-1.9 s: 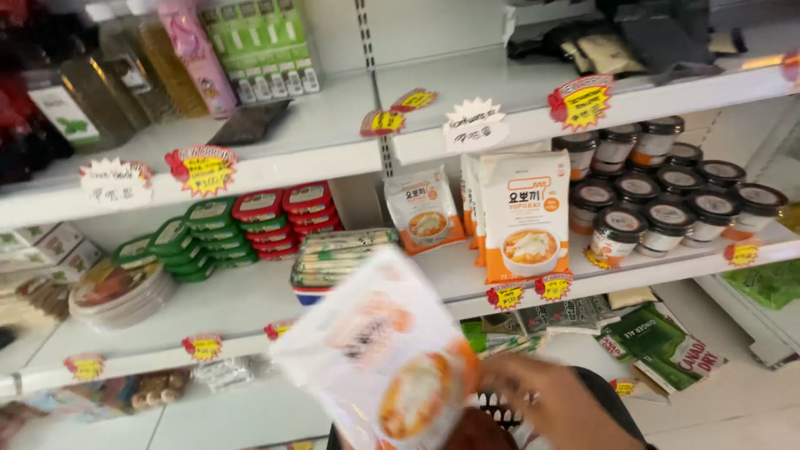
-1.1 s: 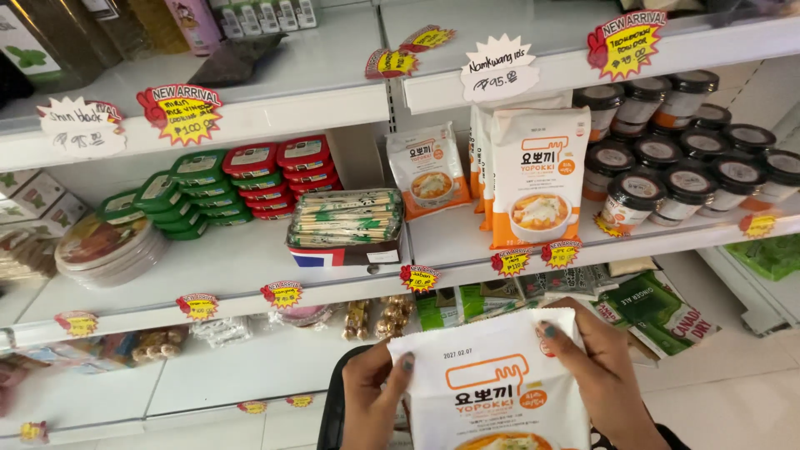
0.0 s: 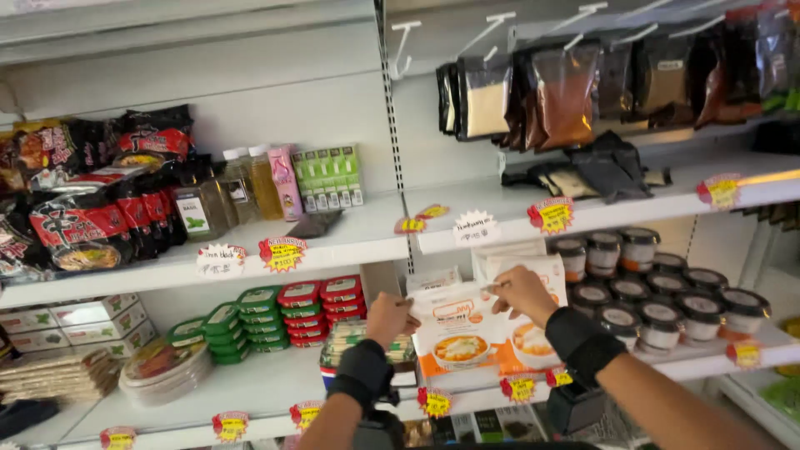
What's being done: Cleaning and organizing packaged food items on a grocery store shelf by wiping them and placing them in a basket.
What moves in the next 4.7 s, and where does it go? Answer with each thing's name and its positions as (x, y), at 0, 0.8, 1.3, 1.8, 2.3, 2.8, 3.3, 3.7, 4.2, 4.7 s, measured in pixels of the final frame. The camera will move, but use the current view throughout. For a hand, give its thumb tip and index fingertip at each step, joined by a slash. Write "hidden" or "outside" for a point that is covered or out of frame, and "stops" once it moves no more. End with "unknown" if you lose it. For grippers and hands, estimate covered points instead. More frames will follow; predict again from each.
white and orange Yopokki pouch: (458, 331) (458, 291) (451, 282) (448, 283) stops
brown cloth: outside outside outside outside outside outside outside outside (507, 428) (553, 445)
left hand: (412, 296)/(412, 308) (437, 285)/(431, 294) (439, 305)/(417, 289) (457, 356)/(449, 351) (461, 359)/(456, 355) (460, 353)/(454, 346) (474, 384)/(468, 372) outside (481, 417)/(469, 417) outside
right hand: (489, 287)/(492, 295) (491, 280)/(494, 288) (477, 308)/(481, 276) (473, 347)/(464, 338) (473, 351)/(462, 335) (466, 358)/(460, 346) (474, 383)/(476, 372) outside/(483, 434) (504, 426)/(504, 400) (557, 431)/(558, 409)

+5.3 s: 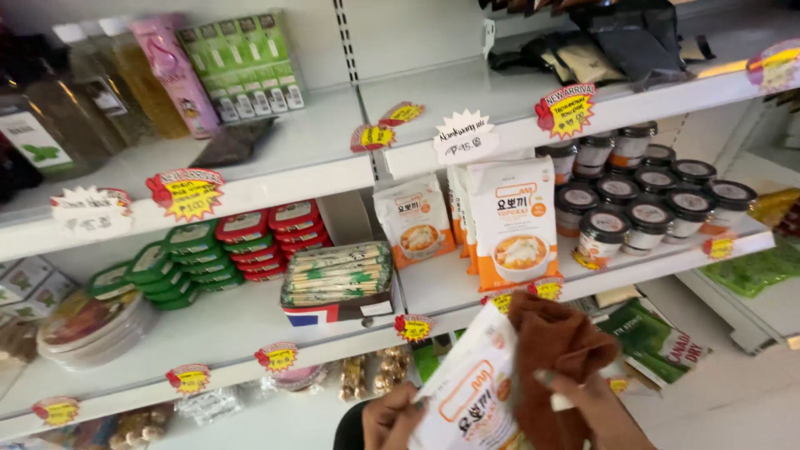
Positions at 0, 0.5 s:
white and orange Yopokki pouch: (472, 400) (515, 372)
brown cloth: (556, 363) (601, 346)
left hand: (420, 411)/(424, 417) (454, 401)/(456, 379)
right hand: (543, 379)/(548, 329) (576, 351)/(587, 317)

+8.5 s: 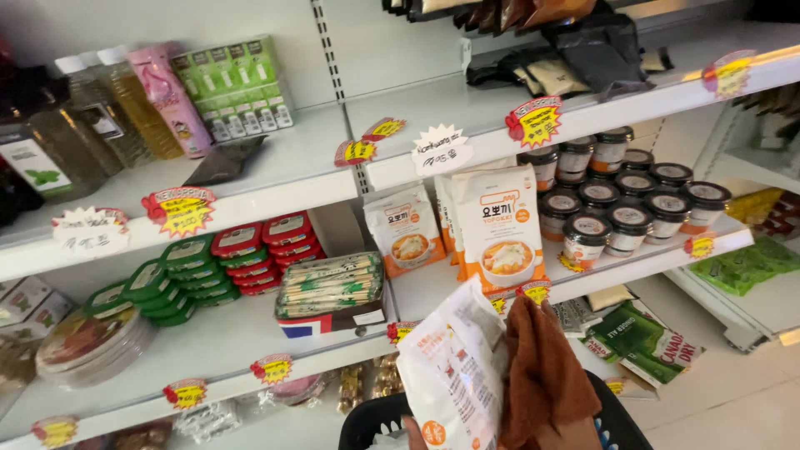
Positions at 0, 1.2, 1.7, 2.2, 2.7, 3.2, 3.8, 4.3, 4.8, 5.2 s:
white and orange Yopokki pouch: hidden hidden hidden (487, 339) (477, 391) (483, 407) outside (455, 296) (420, 249) (416, 243)
brown cloth: (544, 373) (483, 412) (508, 399) (535, 410) hidden hidden hidden hidden hidden hidden
right hand: (510, 373)/(521, 328) outside/(443, 424) (481, 414)/(470, 380) (543, 425)/(544, 389) (548, 414)/(532, 387) (578, 375)/(563, 351) (565, 352)/(575, 369) (489, 243)/(504, 250) (442, 229)/(440, 227) (428, 235)/(433, 221)

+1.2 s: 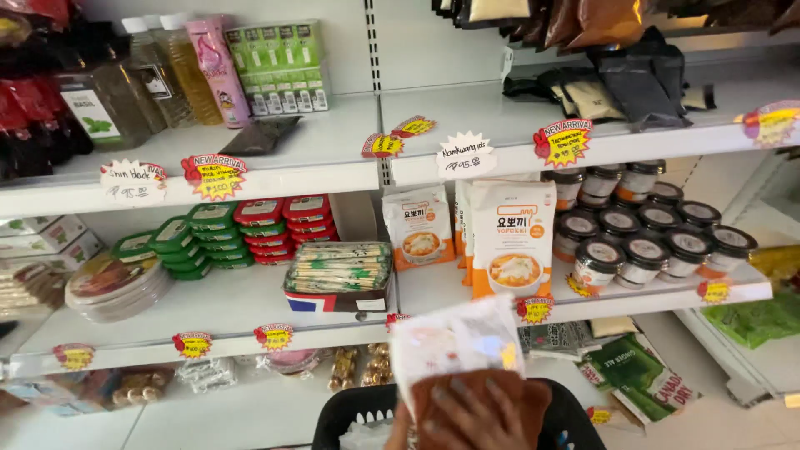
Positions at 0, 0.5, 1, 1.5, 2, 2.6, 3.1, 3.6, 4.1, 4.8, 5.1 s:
white and orange Yopokki pouch: hidden hidden (498, 342) (479, 385) (481, 396) (497, 440) (473, 290) (448, 246) (446, 240) (440, 243) (442, 232)
brown cloth: (481, 406) (507, 401) (531, 423) hidden hidden hidden hidden hidden hidden hidden hidden
right hand: (454, 437)/(442, 408) (479, 409)/(474, 375) (537, 440)/(545, 406) (544, 430)/(533, 401) (581, 394)/(571, 369) (573, 366)/(579, 385) (520, 250)/(533, 260) (475, 231)/(473, 228) (460, 234)/(468, 222) (462, 263)/(471, 242) (488, 301)/(494, 283)

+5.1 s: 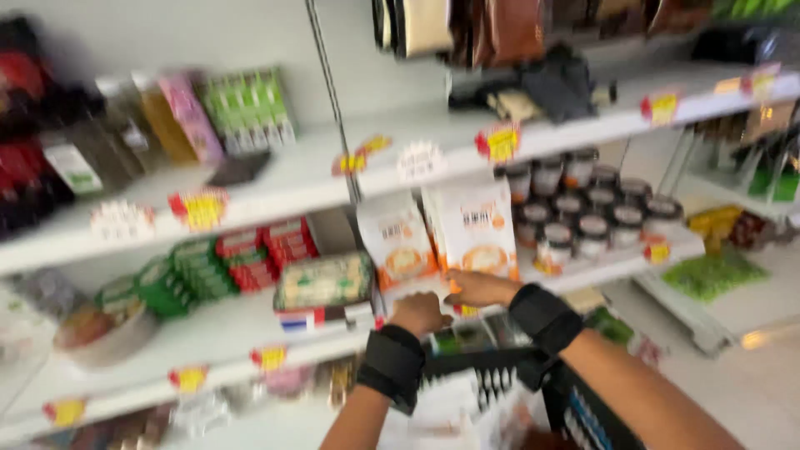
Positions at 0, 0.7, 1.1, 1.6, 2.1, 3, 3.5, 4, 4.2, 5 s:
white and orange Yopokki pouch: hidden (507, 440) (508, 433) (479, 368) (501, 394) (503, 369) (499, 359) (482, 356) (488, 365) (476, 328)
brown cloth: hidden outside outside (496, 383) (547, 393) (497, 374) (513, 366) (504, 372) (508, 336) (506, 366)
left hand: (449, 321)/(432, 305) (487, 440)/(476, 430) (482, 444)/(477, 433) (437, 371)/(434, 355) (447, 352)/(451, 351) (461, 425)/(474, 411) (439, 408)/(462, 393) (440, 395)/(468, 386) (455, 372)/(460, 382) (486, 404)/(470, 354)
right hand: (448, 300)/(451, 283) outside outside (526, 365)/(519, 342) (537, 368)/(548, 318) (475, 378)/(489, 316) (479, 388)/(476, 345) (478, 395)/(476, 344) (494, 359)/(503, 310) (513, 349)/(514, 332)

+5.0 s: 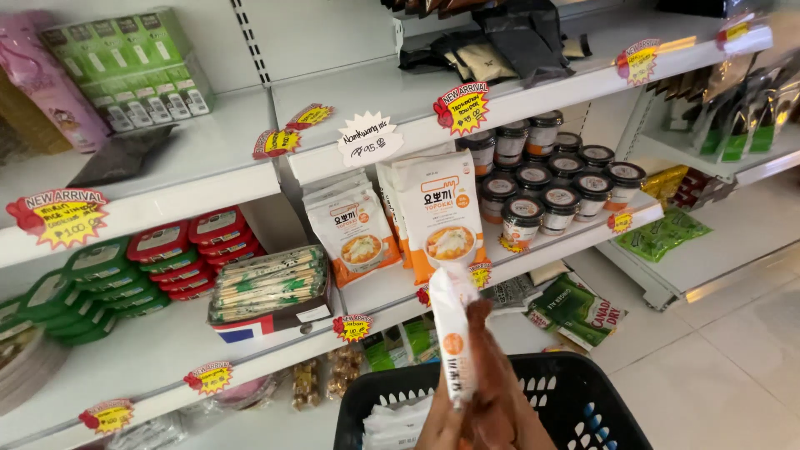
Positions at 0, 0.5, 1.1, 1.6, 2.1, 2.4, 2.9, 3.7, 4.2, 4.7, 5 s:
white and orange Yopokki pouch: (455, 337) (460, 352) (464, 363) (472, 342) (426, 392) (295, 369) (411, 416) (356, 273) (359, 269) (360, 254) (357, 256)
brown cloth: (490, 375) (495, 370) (509, 334) (520, 389) (536, 374) (448, 402) (432, 412) (405, 427) hidden hidden hidden
right hand: (495, 353)/(494, 331) (470, 381)/(466, 332) (494, 365)/(494, 329) (496, 390)/(507, 349) (519, 374)/(516, 359) (474, 406)/(468, 380) (510, 355)/(489, 346) (397, 224)/(406, 236) (388, 234)/(398, 233) (375, 243)/(392, 216) (362, 259)/(381, 228)

